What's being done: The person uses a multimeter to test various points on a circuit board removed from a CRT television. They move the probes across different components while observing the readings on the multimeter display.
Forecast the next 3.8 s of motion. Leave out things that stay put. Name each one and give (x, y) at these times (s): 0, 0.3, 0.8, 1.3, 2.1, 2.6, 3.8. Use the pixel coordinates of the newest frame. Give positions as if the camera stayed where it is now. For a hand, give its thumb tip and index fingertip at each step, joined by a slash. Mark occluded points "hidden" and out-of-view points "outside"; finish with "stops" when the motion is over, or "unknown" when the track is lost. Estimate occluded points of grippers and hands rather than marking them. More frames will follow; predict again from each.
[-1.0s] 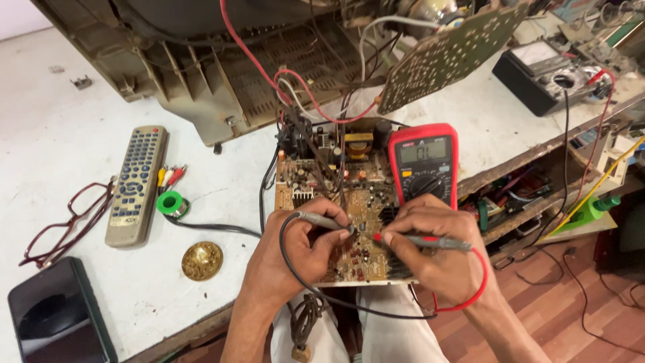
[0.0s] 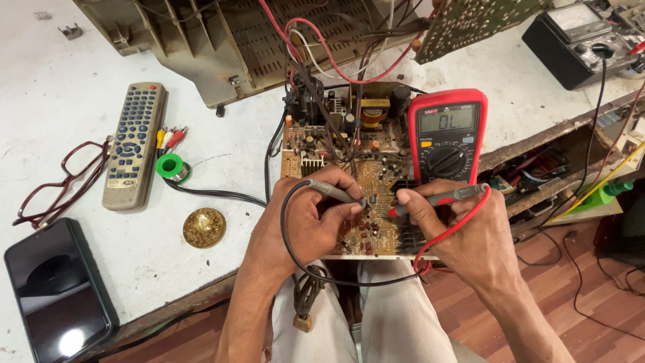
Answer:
red and gray test probe with red lead: (439, 200) (438, 200) (438, 199) (437, 200) (435, 200) (436, 199) (453, 205)
left hand: (356, 207)/(356, 198) (355, 211)/(356, 202) (356, 212)/(356, 203) (356, 213)/(356, 204) (355, 212)/(356, 205) (354, 212)/(355, 204) (351, 195)/(353, 184)
right hand: (404, 197)/(415, 199) (402, 194)/(414, 197) (405, 195)/(414, 197) (405, 195)/(414, 195) (402, 193)/(412, 201) (402, 193)/(412, 203) (416, 196)/(419, 182)

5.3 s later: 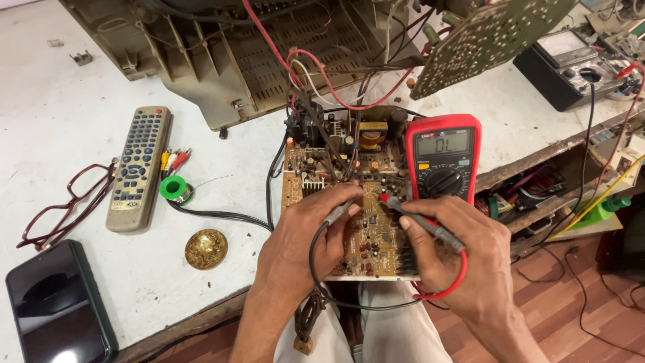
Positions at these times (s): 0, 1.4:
red and gray test probe with red lead: (422, 222) (407, 218)
right hand: (406, 221)/(409, 204) (400, 227)/(395, 201)

